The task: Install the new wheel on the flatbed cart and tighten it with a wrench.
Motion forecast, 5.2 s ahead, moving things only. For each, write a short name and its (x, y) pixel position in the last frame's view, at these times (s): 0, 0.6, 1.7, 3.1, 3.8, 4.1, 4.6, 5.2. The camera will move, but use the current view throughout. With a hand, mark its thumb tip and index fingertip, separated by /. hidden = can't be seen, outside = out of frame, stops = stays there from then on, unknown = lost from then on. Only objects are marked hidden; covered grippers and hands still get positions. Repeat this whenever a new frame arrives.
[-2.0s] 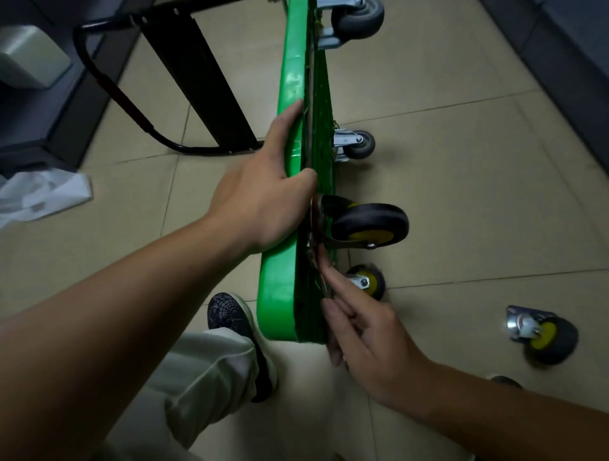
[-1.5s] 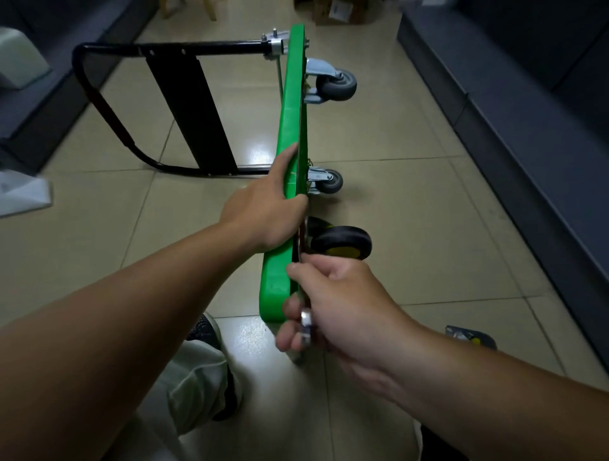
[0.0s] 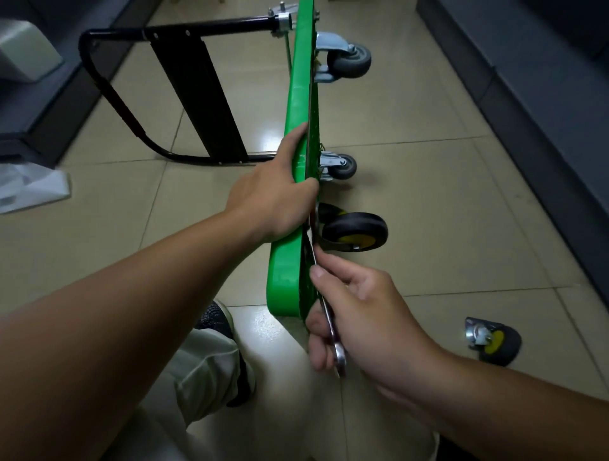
silver open-end wrench: (325, 306) (334, 272) (323, 298) (313, 257) (319, 287) (320, 293) (388, 326) (367, 349)
right hand: (315, 270)/(306, 237) (333, 292)/(333, 245) (315, 295)/(314, 244) (319, 269)/(313, 233) (314, 292)/(308, 242) (312, 290)/(308, 243) (384, 334)/(382, 300) (368, 355)/(370, 351)

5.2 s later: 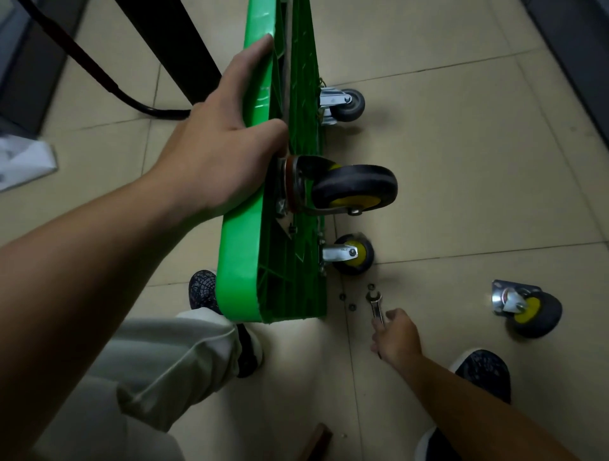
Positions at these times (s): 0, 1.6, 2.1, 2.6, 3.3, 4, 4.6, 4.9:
silver open-end wrench: (380, 319) (378, 335) stops
small metal nut: (371, 286) (379, 282) (391, 331) (340, 316) (303, 255) (287, 251) hidden hidden
green flatbed cart: (281, 114) (280, 113) (272, 105) (260, 136) (274, 138) (272, 134) stops
left hand: (280, 135)/(272, 31) (288, 130)/(272, 38) (280, 125)/(265, 19) (260, 155)/(246, 52) (270, 153)/(262, 55) (273, 150)/(260, 49) stops
right hand: (380, 325)/(383, 321) (380, 287)/(383, 282) (394, 345)/(406, 329) (325, 345)/(347, 324) (299, 264)/(308, 253) (291, 258)/(297, 258) (294, 252)/(297, 256) (296, 256)/(295, 256)

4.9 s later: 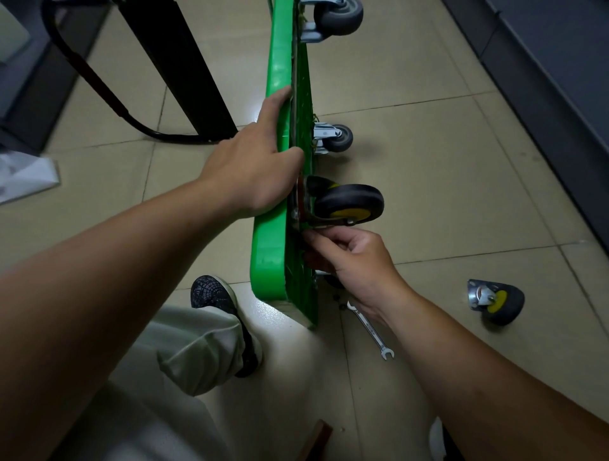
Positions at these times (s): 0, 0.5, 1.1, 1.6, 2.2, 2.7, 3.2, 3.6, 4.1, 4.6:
silver open-end wrench: (370, 330) (370, 330) (370, 330) (370, 330) (369, 327) (367, 330) (390, 281) (365, 253) (327, 257) (321, 256)
left hand: (293, 151)/(288, 79) (293, 149)/(288, 77) (294, 151)/(288, 78) (294, 151)/(287, 77) (295, 153)/(288, 84) (294, 155)/(288, 84) (308, 146)/(297, 70) (305, 150)/(292, 77) (308, 153)/(301, 80) (302, 154)/(297, 81)
right hand: (307, 237)/(305, 239) (303, 233)/(305, 233) (308, 236)/(306, 251) (335, 256)/(330, 274) (360, 341)/(373, 334) (373, 341)/(376, 334) (387, 284)/(395, 285) (366, 267)/(365, 273) (325, 255)/(315, 256) (315, 257)/(309, 263)

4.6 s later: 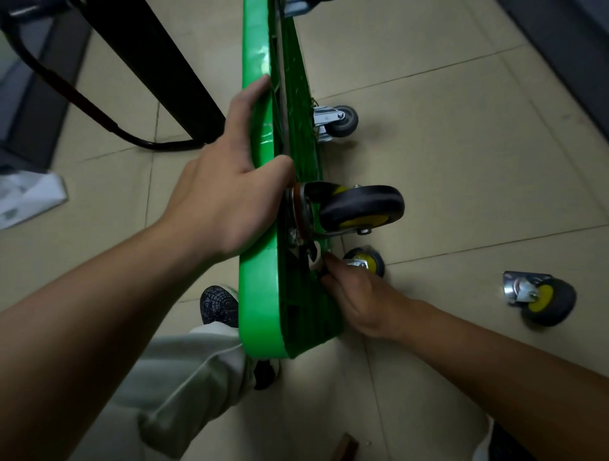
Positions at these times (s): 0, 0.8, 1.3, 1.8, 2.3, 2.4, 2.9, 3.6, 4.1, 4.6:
silver open-end wrench: (328, 271) (340, 330) (353, 315) (328, 255) (327, 271) (329, 279) (371, 346) (321, 259) (331, 313) (358, 292)
right hand: (321, 275)/(315, 279) (320, 278)/(332, 321) (349, 324)/(359, 332) (324, 256)/(314, 247) (322, 275)/(323, 295) (319, 282)/(326, 311) (346, 312)/(366, 346) (319, 261)/(309, 252) (313, 278)/(315, 323) (361, 297)/(352, 304)

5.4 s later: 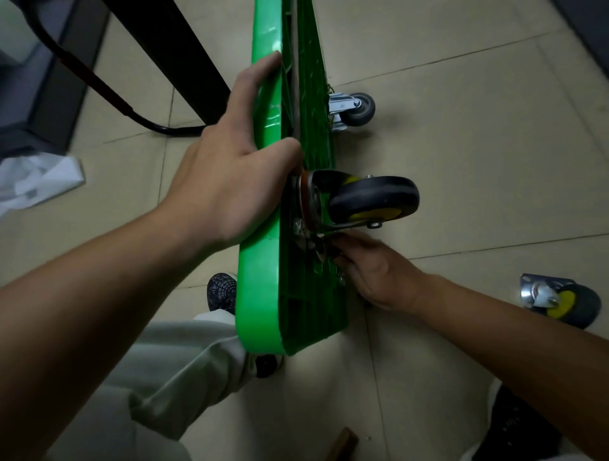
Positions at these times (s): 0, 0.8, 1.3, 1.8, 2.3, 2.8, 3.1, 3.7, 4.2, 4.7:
silver open-end wrench: (329, 248) (349, 321) (340, 256) (325, 250) (347, 320) (353, 292) (345, 260) (321, 251) (334, 323) (352, 325)
green flatbed cart: (287, 127) (282, 126) (285, 127) (285, 126) (285, 122) (274, 127) (283, 128) (281, 126) stops
right hand: (333, 258)/(318, 239) (331, 280)/(343, 307) (342, 268)/(338, 253) (326, 259)/(314, 245) (326, 264)/(330, 303) (348, 301)/(361, 300) (342, 265)/(344, 254) (320, 261)/(313, 252) (313, 273)/(317, 316) (325, 282)/(340, 317)

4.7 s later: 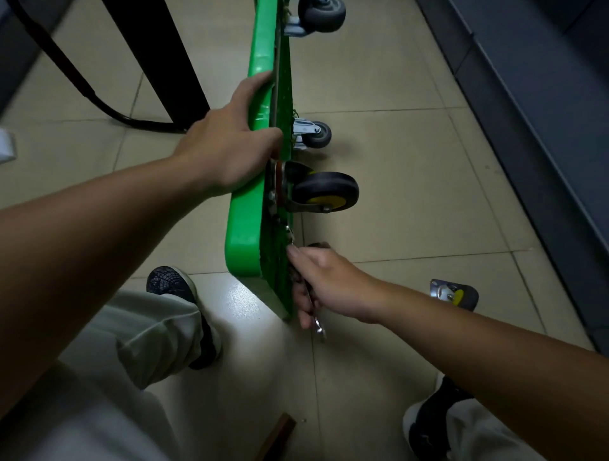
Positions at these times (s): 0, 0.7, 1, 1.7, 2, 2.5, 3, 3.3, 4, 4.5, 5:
silver open-end wrench: (305, 283) (291, 232) (285, 231) (285, 233) (295, 274) (317, 255) (298, 235) (290, 242) (298, 274) (314, 255) (289, 232)
right hand: (288, 248)/(297, 278) (286, 234)/(284, 228) (281, 234)/(276, 225) (279, 241)/(280, 246) (276, 246)/(285, 275) (321, 248)/(321, 270) (303, 242)/(302, 230) (291, 247)/(290, 242) (290, 240)/(300, 257) (315, 258)/(315, 257) (290, 232)/(282, 217)

